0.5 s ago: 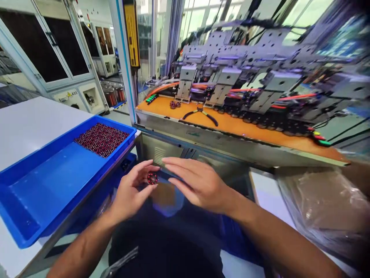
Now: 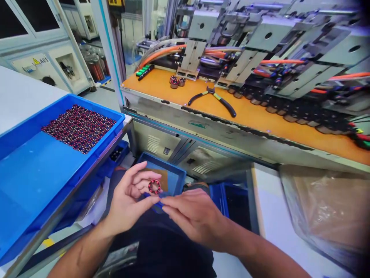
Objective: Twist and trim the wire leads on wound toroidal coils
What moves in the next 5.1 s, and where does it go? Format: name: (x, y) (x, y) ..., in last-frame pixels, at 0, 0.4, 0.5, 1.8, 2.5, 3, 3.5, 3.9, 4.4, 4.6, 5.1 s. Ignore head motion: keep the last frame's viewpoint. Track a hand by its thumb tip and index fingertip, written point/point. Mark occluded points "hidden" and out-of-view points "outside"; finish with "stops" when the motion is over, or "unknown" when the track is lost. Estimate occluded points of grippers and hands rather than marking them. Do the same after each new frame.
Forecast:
red wire-wound ring coil: (154, 187) (163, 176) (165, 178) (176, 194) (177, 198) (183, 209) (184, 213) (175, 206) (177, 212) (175, 211) (176, 215)
left hand: (157, 196)/(146, 165) (161, 187)/(154, 155) (160, 189)/(154, 156) (174, 214)/(181, 186) (177, 210)/(183, 190) (184, 222)/(190, 204) (182, 223)/(187, 209) (174, 221)/(179, 199) (177, 225)/(182, 207) (174, 225)/(180, 202) (181, 237)/(185, 207)
right hand: (166, 207)/(161, 206) (172, 213)/(173, 187) (172, 205)/(177, 182) (187, 195)/(191, 193) (185, 201)/(190, 209) (186, 210)/(187, 200) (169, 198)/(181, 205) (184, 197)/(191, 202) (183, 206)/(189, 217) (184, 213)/(190, 219) (189, 223)/(195, 234)

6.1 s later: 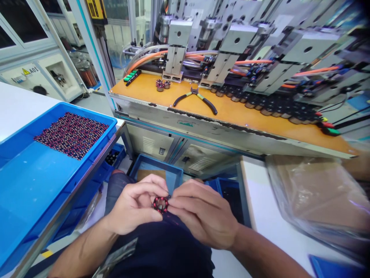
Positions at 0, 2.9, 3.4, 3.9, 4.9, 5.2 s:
red wire-wound ring coil: (160, 205) (169, 217) (126, 189) (135, 193) (176, 194) (182, 186)
left hand: (164, 222)/(168, 198) (156, 216)/(176, 211) (114, 219)/(122, 188) (125, 203)/(137, 192) (179, 207)/(175, 194) (155, 174)/(157, 166)
right hand: (172, 206)/(168, 208) (179, 216)/(176, 219) unknown

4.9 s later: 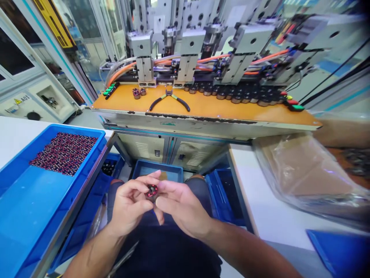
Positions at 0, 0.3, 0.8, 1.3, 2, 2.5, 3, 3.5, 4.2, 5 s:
red wire-wound ring coil: (151, 192) (158, 184) (156, 188) (153, 187) (141, 194) (124, 180) (125, 180) (132, 183) (134, 185) (133, 186)
black and green cutting pliers: (169, 97) (169, 97) (169, 97) (169, 97) (169, 97) (161, 104) (182, 173) (160, 209) (161, 208) (167, 203)
left hand: (153, 204)/(148, 193) (138, 178)/(139, 170) (161, 198)/(160, 181) (154, 195)/(155, 184) (140, 203)/(145, 195) (125, 188)/(126, 182) (126, 189)/(127, 183) (132, 193)/(134, 185) (134, 196)/(136, 186) (134, 196)/(124, 190)
right hand: (154, 203)/(149, 197) (159, 188)/(158, 182) (162, 197)/(158, 189) (167, 187)/(165, 192) (151, 189)/(158, 205) (149, 110)/(165, 96) (183, 188)/(171, 166) (169, 238)/(146, 209) (169, 231)/(148, 201) (174, 228)/(157, 197)

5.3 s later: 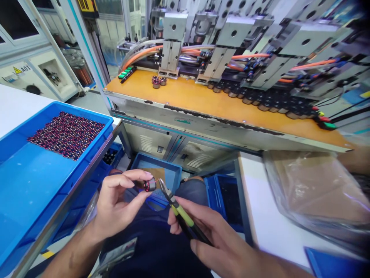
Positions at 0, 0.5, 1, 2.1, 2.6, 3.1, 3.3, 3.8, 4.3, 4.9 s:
red wire-wound ring coil: (150, 185) (147, 183) (149, 185) (50, 206) (79, 173) (73, 169) hidden hidden hidden hidden
red wire-wound ring coil: (156, 82) (156, 82) (156, 82) (156, 82) (156, 82) (156, 82) (156, 82) (149, 81) (123, 100) (140, 172)
black and green cutting pliers: (177, 210) (174, 208) (173, 207) hidden hidden (192, 96) (188, 91) (187, 87) (188, 87) (194, 91)
left hand: (144, 195)/(132, 188) (144, 195)/(132, 184) (145, 197)/(134, 186) (46, 204)/(58, 195) (82, 176)/(86, 169) (77, 167)/(75, 165) (70, 141)/(66, 135) (151, 82)/(144, 75) (130, 97)/(118, 87) (145, 182)/(128, 156)
right hand: (193, 242)/(180, 201) (189, 241)/(178, 200) (184, 239)/(173, 201) unknown

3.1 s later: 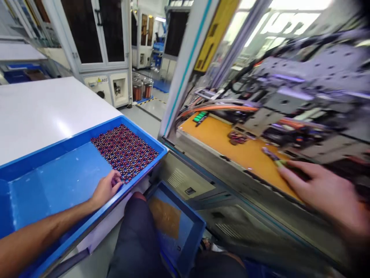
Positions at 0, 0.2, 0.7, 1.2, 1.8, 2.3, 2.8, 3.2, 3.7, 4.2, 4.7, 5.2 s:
red wire-wound ring coil: (234, 139) (234, 139) (231, 130) (209, 147) (234, 264) outside outside outside outside outside outside outside
black and green cutting pliers: (280, 163) (280, 157) (285, 155) (293, 158) (309, 171) stops
left hand: (121, 182)/(120, 178) (137, 162)/(134, 153) (237, 133)/(228, 123) (224, 149)/(209, 132) outside/(260, 263) outside outside outside outside outside outside outside
right hand: (278, 167)/(280, 165) (276, 163)/(277, 161) (278, 158)/(282, 158) (289, 159)/(292, 153) outside outside outside outside outside outside outside outside

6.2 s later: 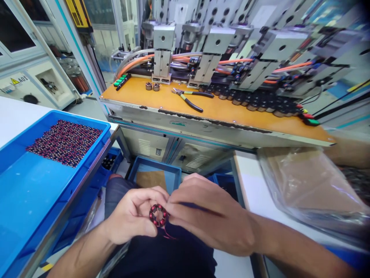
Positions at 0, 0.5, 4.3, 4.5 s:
red wire-wound ring coil: (158, 215) (161, 212) (147, 198) (150, 193)
left hand: (157, 237)/(168, 211) (166, 237)/(169, 204) (151, 212)/(139, 205) (153, 205)/(141, 193)
right hand: (177, 217)/(170, 214) (175, 211)/(170, 212) (165, 197)/(163, 201) (165, 189)/(162, 196)

